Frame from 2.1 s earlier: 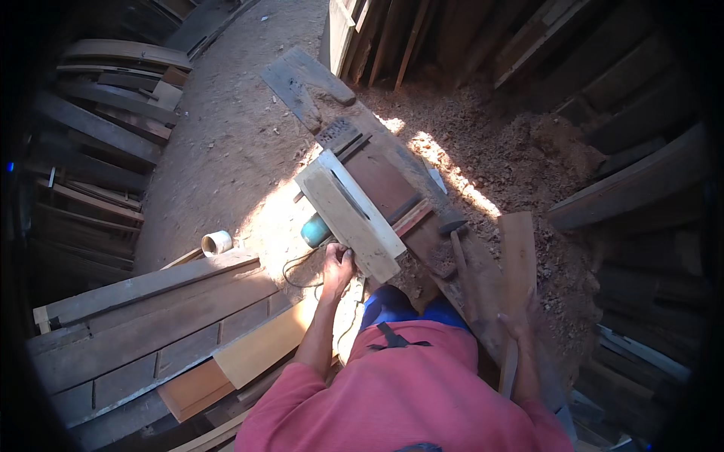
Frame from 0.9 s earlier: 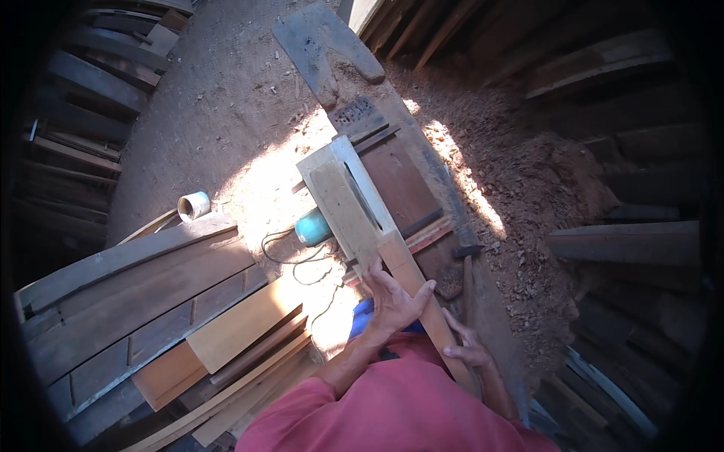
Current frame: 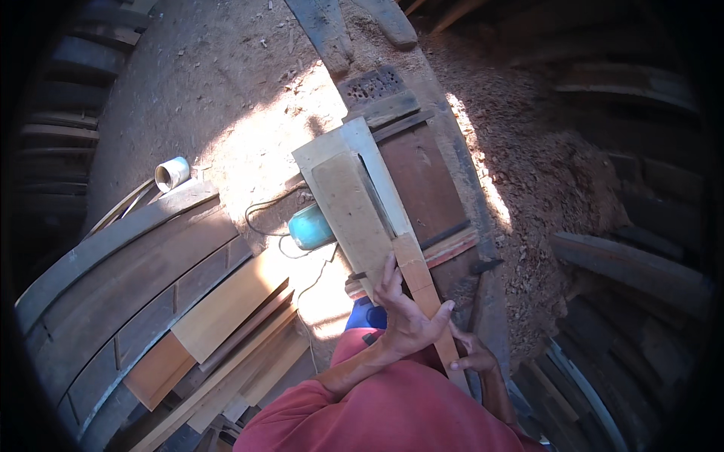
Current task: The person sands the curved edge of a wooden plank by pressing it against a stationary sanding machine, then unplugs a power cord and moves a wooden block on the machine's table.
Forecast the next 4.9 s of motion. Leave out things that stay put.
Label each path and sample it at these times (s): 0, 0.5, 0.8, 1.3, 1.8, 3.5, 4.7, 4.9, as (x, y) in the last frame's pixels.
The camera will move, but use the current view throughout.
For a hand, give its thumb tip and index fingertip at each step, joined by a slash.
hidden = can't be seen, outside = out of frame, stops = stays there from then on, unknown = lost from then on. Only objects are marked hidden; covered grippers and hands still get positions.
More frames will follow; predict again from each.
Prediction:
curved wooden plank: (432, 311) (437, 310) (508, 315) (498, 308) (501, 317) stops
hammer with wooden handle: (480, 289) (480, 289) (480, 289) (480, 289) (480, 289) (480, 289) (476, 289) (418, 328)
left hand: (447, 303)/(399, 265) (426, 303)/(384, 266) (351, 280)/(345, 260) (346, 252)/(342, 261) (351, 257)/(346, 267) unknown
right hand: (452, 369)/(443, 322) (458, 366)/(453, 316) (505, 354)/(521, 307) (481, 332)/(521, 307) (384, 286)/(374, 289) (357, 268)/(350, 269) (470, 305)/(481, 297) (407, 332)/(418, 314)

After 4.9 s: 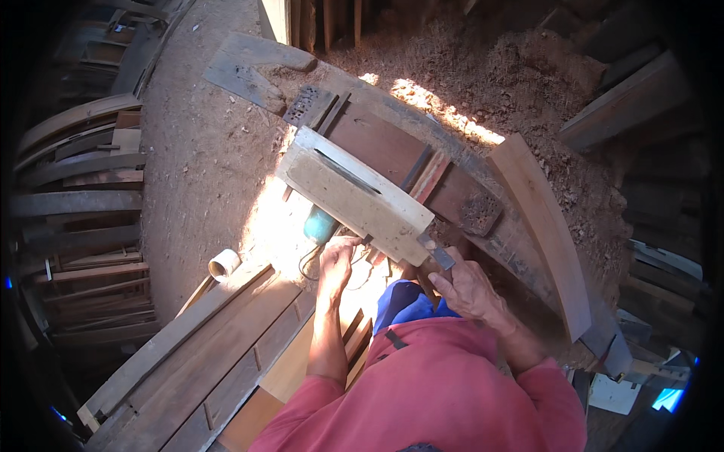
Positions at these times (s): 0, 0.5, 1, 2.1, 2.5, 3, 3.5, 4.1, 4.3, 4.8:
hammer with wooden handle: (446, 266) (368, 274) (365, 272) (365, 271) (424, 258) (485, 210) (493, 216) stops
left hand: (348, 243)/(358, 243) (337, 233)/(357, 241) (336, 234)/(356, 243) (338, 235)/(357, 242) (365, 253)/(358, 243) (367, 253)/(358, 243) (372, 255)/(361, 244) (371, 257)/(362, 243) stops
right hand: (437, 274)/(441, 253) (381, 288)/(378, 273) (380, 285)/(377, 270) (379, 286)/(377, 267) (432, 276)/(432, 255) (473, 215)/(474, 195) (411, 203)/(411, 200) (441, 231)/(438, 238) (433, 267)/(431, 279) (386, 223)/(379, 231)

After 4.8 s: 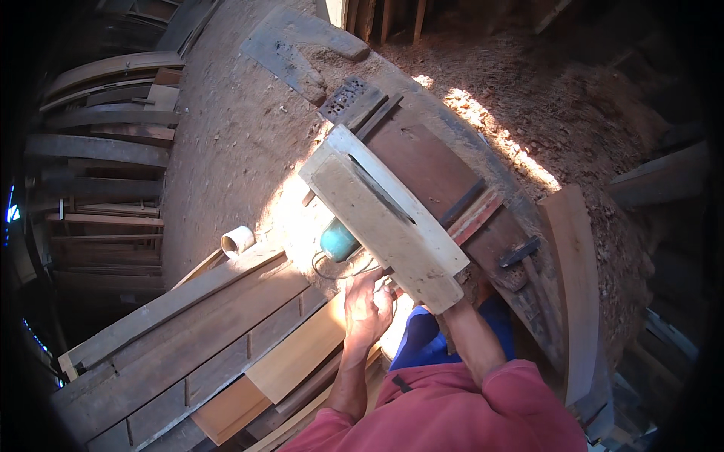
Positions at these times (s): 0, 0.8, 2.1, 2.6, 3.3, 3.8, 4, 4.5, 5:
curved wooden plank: (578, 292) (578, 292) (578, 292) (578, 292) (573, 277) (564, 296) (514, 313) (485, 302) (482, 299)
left hand: (385, 289)/(382, 271) (373, 281)/(369, 266) (331, 159)/(308, 156) (328, 161)/(298, 159) (386, 262)/(384, 264) (388, 278)/(363, 263) (490, 307)/(440, 265) (489, 285)/(422, 250) (488, 289)/(418, 251)
right hand: (413, 246)/(403, 253) (407, 251)/(399, 258) (401, 253)/(393, 260) (419, 282)/(413, 291) (564, 321)/(594, 280) (571, 354)/(582, 283) (546, 380)/(538, 310) (520, 359)/(510, 310) (517, 362)/(510, 312)

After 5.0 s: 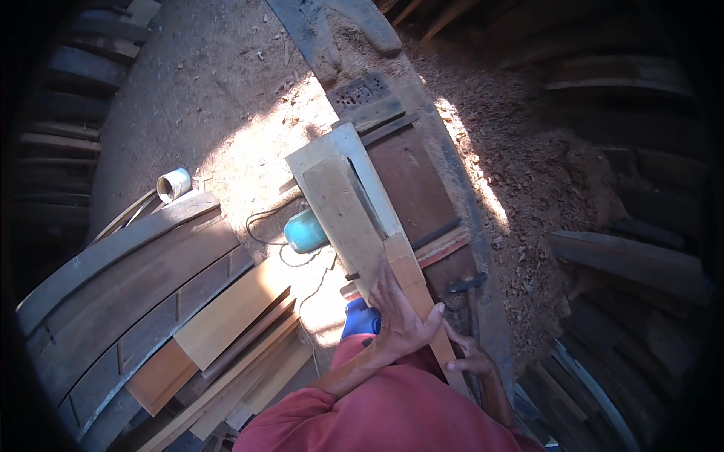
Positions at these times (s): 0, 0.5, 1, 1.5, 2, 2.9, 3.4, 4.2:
curved wooden plank: (424, 311) (426, 312) (424, 313) (425, 311) (430, 311) (442, 322) (431, 314) (429, 315)
left hand: (437, 308)/(386, 265) (439, 310)/(388, 267) (437, 311)/(387, 264) (440, 310)/(385, 264) (444, 310)/(394, 263) (457, 342)/(425, 306) (444, 322)/(395, 281) (444, 327)/(396, 284)
right hand: (447, 368)/(442, 323) (450, 371)/(444, 324) (447, 369)/(441, 322) (449, 370)/(441, 323) (456, 369)/(447, 324) (464, 328)/(448, 332) (448, 323)/(427, 327) (450, 323)/(429, 327)

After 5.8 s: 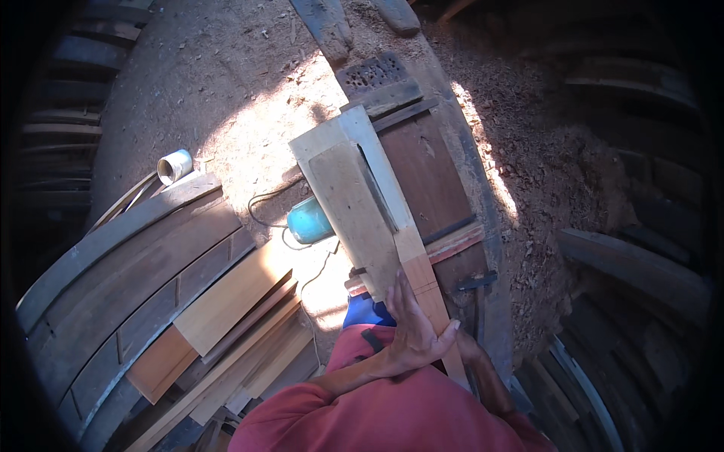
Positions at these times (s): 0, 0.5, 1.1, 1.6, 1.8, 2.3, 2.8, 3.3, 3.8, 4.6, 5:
curved wooden plank: (434, 311) (434, 311) (436, 312) (464, 328) (467, 325) (479, 332) (433, 319) (430, 308) (431, 306) (514, 309) (507, 305)
left hand: (452, 326)/(404, 281) (450, 324)/(405, 282) (452, 327)/(404, 284) (483, 360)/(455, 297) (480, 344)/(464, 295) (465, 315)/(467, 282) (457, 319)/(406, 273) (447, 310)/(394, 266) (448, 310)/(395, 266) (353, 267)/(344, 244) (349, 254)/(345, 245)
right hand: (452, 321)/(435, 322) (453, 319)/(435, 323) (455, 321)/(436, 324) (463, 324)/(436, 328) (483, 327)/(458, 327) (494, 383)/(470, 356) (445, 368)/(449, 324) (444, 370)/(447, 321) unknown

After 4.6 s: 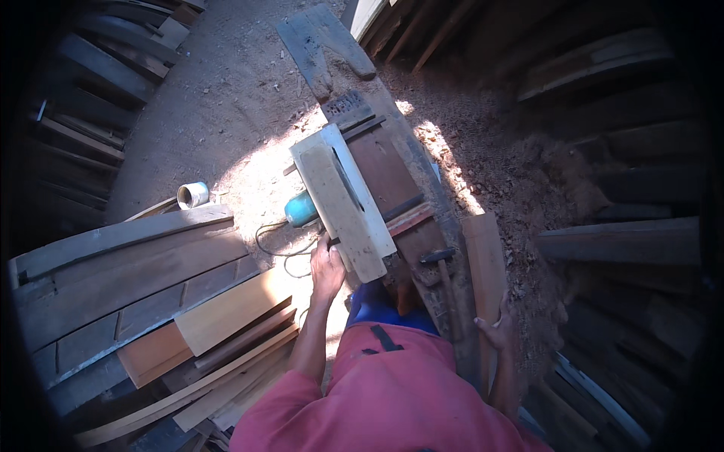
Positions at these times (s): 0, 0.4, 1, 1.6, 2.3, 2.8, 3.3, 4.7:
left hand: (333, 249)/(327, 233) (330, 240)/(328, 235) (344, 246)/(336, 235) (345, 257)/(333, 233) (335, 266)/(324, 247) (355, 342)/(341, 334) (299, 202)/(292, 194) (321, 249)/(310, 239)
right hand: (476, 324)/(504, 291) (468, 318)/(502, 294) (396, 211)/(401, 213) (379, 240)/(370, 244) (374, 227)/(364, 225) (391, 316)/(397, 310) (400, 302)/(401, 298) (392, 216)/(398, 206)

